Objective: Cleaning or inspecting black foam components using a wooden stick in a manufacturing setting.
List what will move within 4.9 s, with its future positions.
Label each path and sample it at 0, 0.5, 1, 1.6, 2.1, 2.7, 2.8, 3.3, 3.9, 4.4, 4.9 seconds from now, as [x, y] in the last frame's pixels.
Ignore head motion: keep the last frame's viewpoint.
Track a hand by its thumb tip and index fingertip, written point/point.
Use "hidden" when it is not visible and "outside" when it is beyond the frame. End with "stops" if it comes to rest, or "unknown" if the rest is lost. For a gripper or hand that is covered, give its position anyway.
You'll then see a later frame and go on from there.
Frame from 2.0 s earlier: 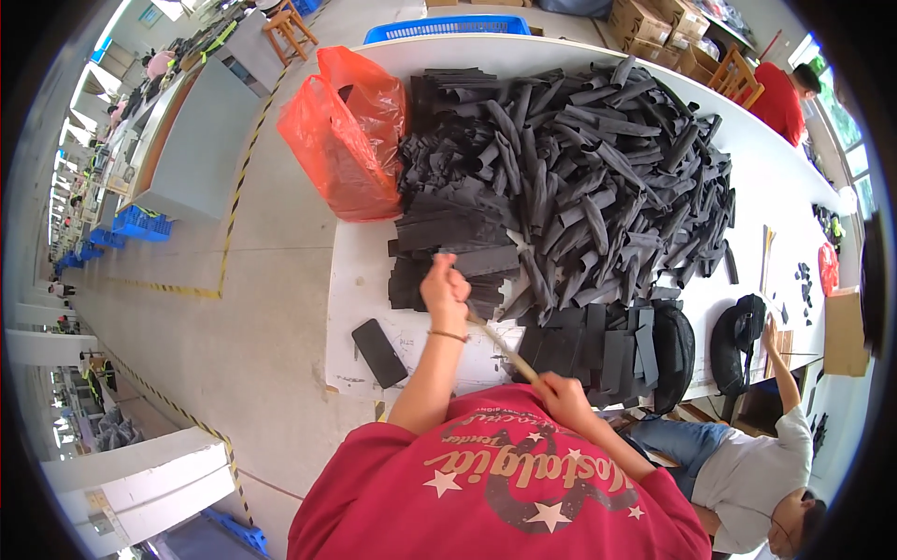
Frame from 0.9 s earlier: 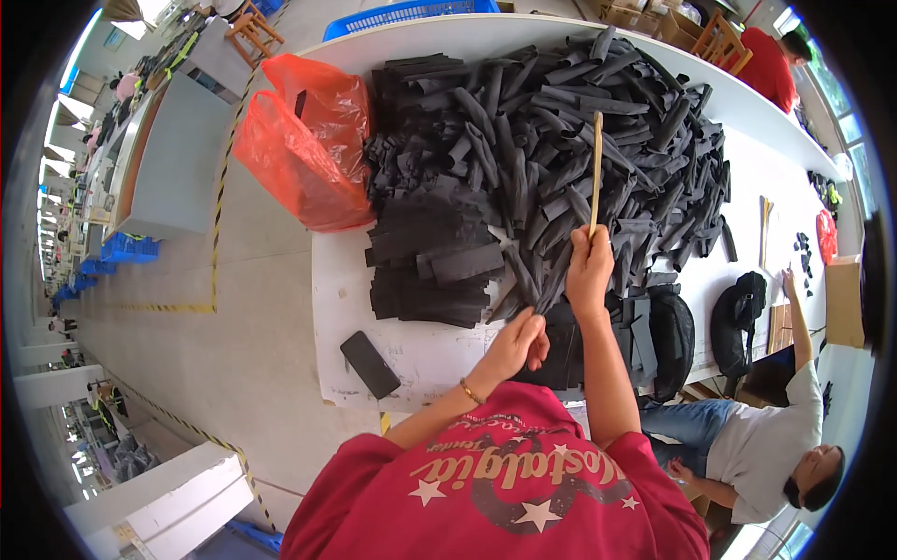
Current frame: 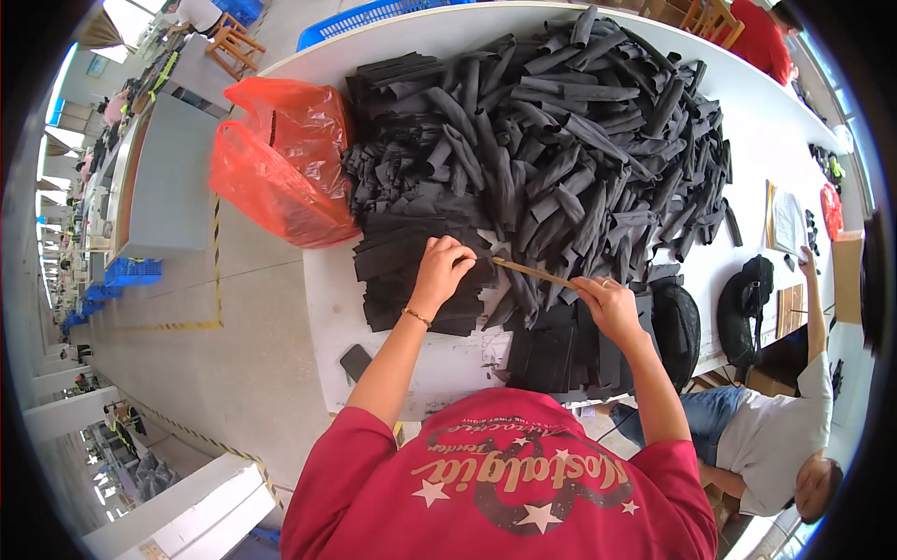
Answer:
wooden stick: [538, 273] [478, 292] [485, 322] [482, 326] [501, 331] [536, 229] [584, 214] [668, 152] [556, 243] [548, 283] [546, 301]
black fabric sleeve: [460, 267] [467, 302] [453, 307] [445, 307] [428, 296] [513, 338] [536, 335] hidden hidden hidden hidden
black fabric sleeve: hidden hidden hidden hidden hidden hidden hidden [488, 274] [462, 264] [452, 277] [449, 291]
left hand: [472, 263]/[471, 257] [461, 279]/[442, 263] [435, 268]/[446, 267] [438, 266]/[449, 270] [409, 259]/[425, 264] [524, 306]/[526, 321] [534, 314]/[535, 332] [491, 287]/[488, 295] [480, 259]/[473, 259] [470, 291]/[470, 283] [467, 303]/[469, 296]
right hand: [582, 292]/[579, 280] [521, 320]/[514, 303] [498, 338]/[502, 332] [495, 346]/[501, 351] [526, 369]/[541, 361] [535, 290]/[537, 297] [558, 272]/[559, 281] [649, 205]/[645, 215] [601, 276]/[603, 268] [614, 293]/[608, 285] [610, 309]/[599, 302]

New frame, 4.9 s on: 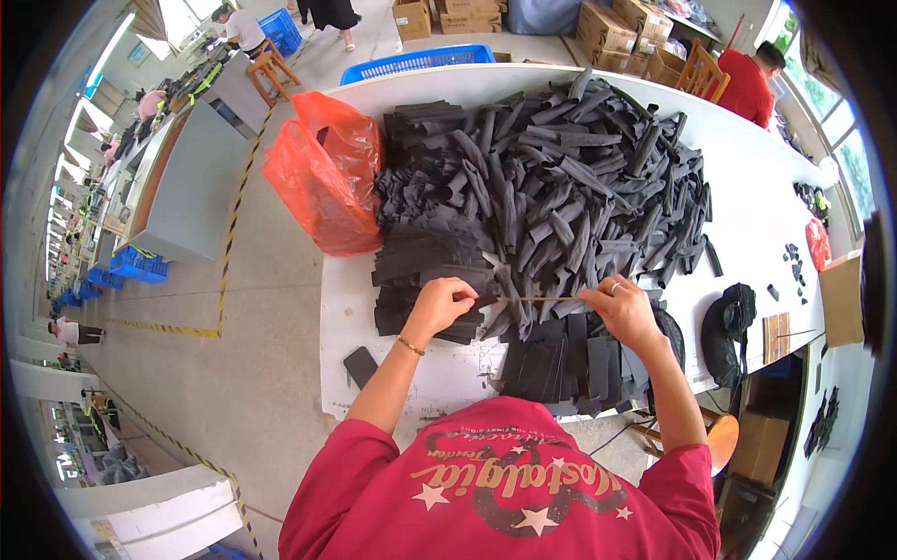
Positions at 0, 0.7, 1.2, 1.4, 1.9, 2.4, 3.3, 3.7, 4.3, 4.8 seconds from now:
wooden stick: [540, 298] [458, 291] [466, 287] [485, 337] [497, 346] [484, 348] [539, 207] [560, 181] [517, 225] [529, 218]
black fabric sleeve: [457, 291] [459, 295] [464, 289] [460, 293] [463, 304] [439, 292] [507, 294] [528, 277] [503, 292] [504, 292]
left hand: [472, 302]/[474, 297] [448, 291]/[459, 284] [454, 285]/[462, 276] [448, 276]/[456, 272] [449, 277]/[459, 276] [419, 267]/[433, 281] [508, 315]/[510, 331] [477, 295]/[488, 305] [472, 254]/[483, 266] [498, 269]/[496, 276]
right hand: [595, 305]/[585, 298] [488, 338]/[492, 337] [491, 336]/[492, 335] [493, 349]/[490, 346] [517, 372]/[515, 373] [514, 382]/[513, 383] [514, 275]/[517, 279] [547, 247]/[545, 254] [515, 284]/[514, 285] [512, 274]/[511, 274]

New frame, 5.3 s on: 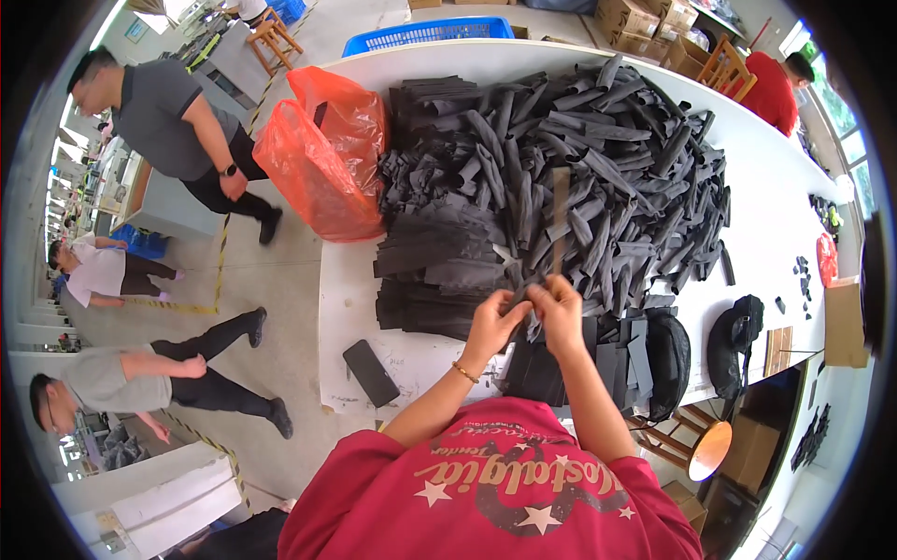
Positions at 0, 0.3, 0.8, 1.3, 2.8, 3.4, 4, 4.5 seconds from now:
wooden stick: [559, 224] [674, 195] [549, 297] [516, 303] [542, 231] [565, 190] [668, 183] [557, 284]
black fabric sleeve: [523, 297] [592, 228] [600, 209] hidden hidden hidden hidden hidden
black fabric sleeve: hidden [468, 270] [469, 269] [508, 295] [544, 313] [550, 293] [607, 248] hidden
left hand: [524, 298]/[520, 307] [513, 299]/[512, 294] [488, 273]/[488, 270] [514, 293]/[505, 277] [542, 324]/[543, 337] [539, 277]/[534, 268] [531, 304]/[525, 306] [495, 267]/[495, 264]
right hand: [532, 285]/[536, 285] [633, 228]/[633, 228] [590, 320]/[588, 311] [534, 325]/[531, 310] [554, 288]/[556, 290] [565, 251]/[560, 265] [638, 222]/[639, 224] [596, 308]/[596, 302]

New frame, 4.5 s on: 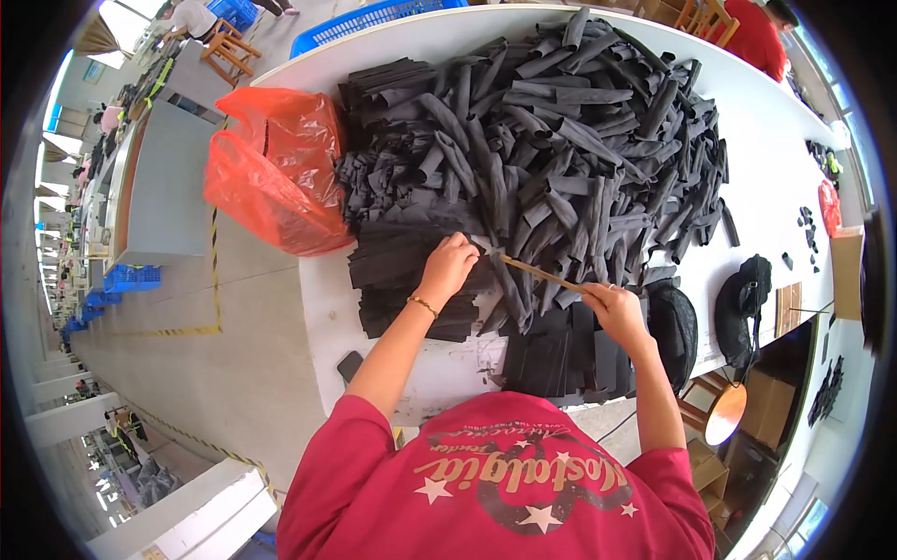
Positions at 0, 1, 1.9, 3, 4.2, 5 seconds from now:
wooden stick: [542, 274] [453, 273] [461, 269] [514, 356] [568, 206] [533, 304]
black fabric sleeve: [462, 259] [456, 285] [466, 295] [446, 308] hidden hidden
left hand: [476, 260]/[474, 257] [462, 285]/[473, 283] [449, 268]/[458, 268] [417, 274]/[433, 289] [482, 272]/[482, 268] [505, 292]/[504, 288]
right hand: [588, 297]/[587, 289] [487, 324]/[492, 319] [493, 325]/[498, 325] [542, 398]/[555, 390] [599, 254]/[598, 252] [554, 318]/[556, 308]

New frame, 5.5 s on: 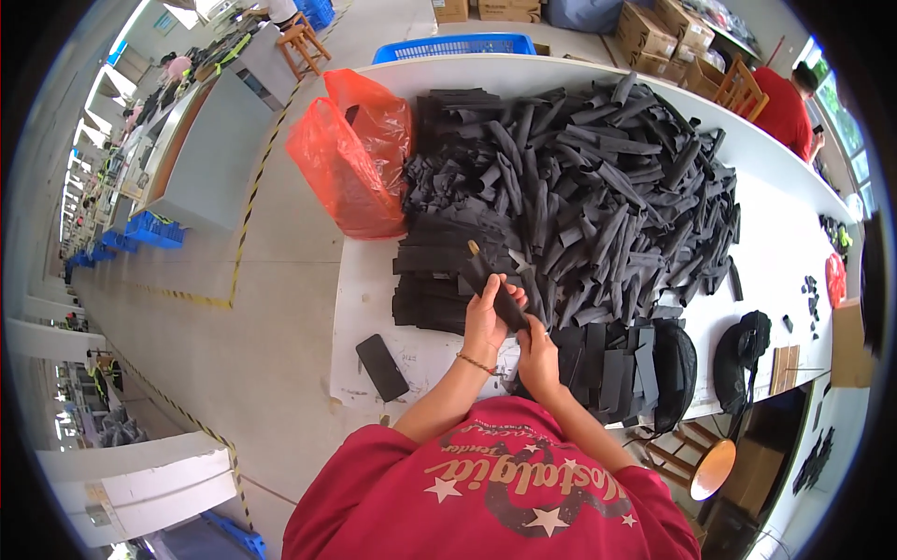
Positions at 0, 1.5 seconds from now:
wooden stick: [499, 286] [643, 231]
black fabric sleeve: [499, 294] [562, 288]
left hand: [492, 275]/[502, 276] [552, 303]/[557, 320]
right hand: [523, 333]/[526, 323] [588, 258]/[587, 258]

